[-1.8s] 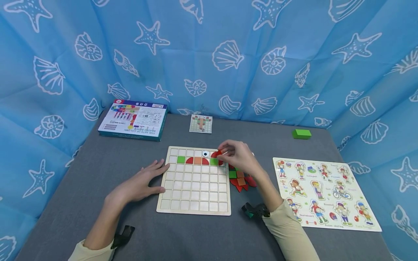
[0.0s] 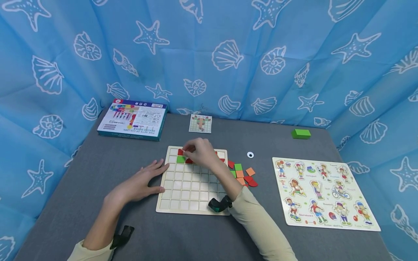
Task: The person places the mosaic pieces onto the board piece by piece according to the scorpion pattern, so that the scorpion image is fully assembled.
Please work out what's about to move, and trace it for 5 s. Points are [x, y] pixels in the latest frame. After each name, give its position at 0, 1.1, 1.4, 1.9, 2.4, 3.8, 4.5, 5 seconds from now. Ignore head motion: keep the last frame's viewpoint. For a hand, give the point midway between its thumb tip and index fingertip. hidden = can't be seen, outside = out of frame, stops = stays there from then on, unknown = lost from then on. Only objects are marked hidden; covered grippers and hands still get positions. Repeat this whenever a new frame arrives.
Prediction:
red quarter-circle tile: [231, 165] [231, 165] [231, 164] [231, 160] [214, 161] [173, 158] stops
right hand: [187, 153] [233, 161] [235, 164] [235, 162] [217, 163] [176, 159] [175, 159] [186, 161]

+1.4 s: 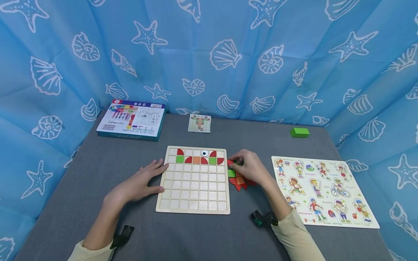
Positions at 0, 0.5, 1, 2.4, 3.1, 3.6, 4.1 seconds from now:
red quarter-circle tile: [231, 163] [230, 159] [213, 161] [172, 158] stops
right hand: [234, 163] [234, 161] [216, 162] [175, 158] [174, 159] [185, 160] [211, 160]

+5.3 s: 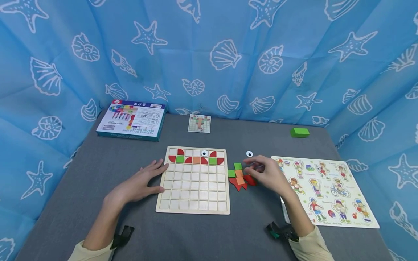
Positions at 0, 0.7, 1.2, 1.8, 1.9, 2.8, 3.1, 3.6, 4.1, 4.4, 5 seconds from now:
green square tile: [238, 166] [238, 166] [238, 166] [238, 166] [238, 166] [232, 165] [214, 165] [191, 168] [187, 167] stops
right hand: [249, 167] [255, 170] [253, 170] [244, 167] [243, 167] [237, 164] [218, 165] [195, 169] [192, 168] [196, 169] [222, 168]

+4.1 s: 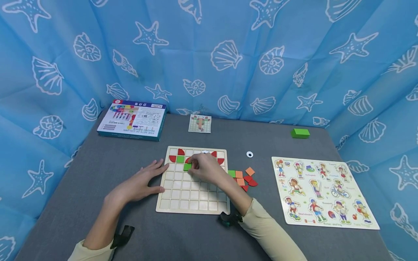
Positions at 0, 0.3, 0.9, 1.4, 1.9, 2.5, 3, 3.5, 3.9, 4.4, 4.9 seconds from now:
green square tile: [232, 173] [232, 173] [232, 173] [231, 173] [232, 172] [218, 169] [206, 168] stops
right hand: [192, 168] [197, 169] [223, 168] [235, 173] [236, 170] [223, 169] [209, 170] [209, 170] [212, 170] [223, 169] [242, 159]

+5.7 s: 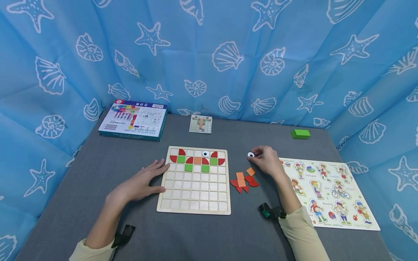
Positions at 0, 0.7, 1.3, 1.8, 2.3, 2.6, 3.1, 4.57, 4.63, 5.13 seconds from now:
round white eye tile: [251, 155] [240, 156] [208, 156] [192, 153] stops
right hand: [254, 155] [243, 155] [212, 157] [194, 154] [192, 153] [193, 153] [202, 156] [254, 175] [255, 177] [257, 184]

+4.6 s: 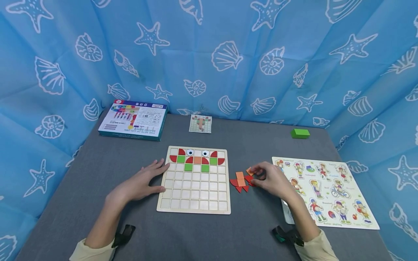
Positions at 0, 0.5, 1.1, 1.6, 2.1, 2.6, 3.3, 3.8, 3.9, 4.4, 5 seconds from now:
red quarter-circle tile: [252, 183] [254, 181] [234, 177] [209, 175] [205, 177] [204, 176] [204, 176] [204, 176] [204, 176] [204, 176] hidden
red quarter-circle tile: [234, 182] [234, 182] [234, 182] [234, 182] [234, 182] [234, 182] [234, 182] [234, 182] [233, 181] [221, 177] [193, 176]
right hand: [254, 177] [256, 183] [235, 179] [213, 176] [209, 177] [212, 175] [236, 180] [237, 183] [237, 182] [225, 178] [198, 180]

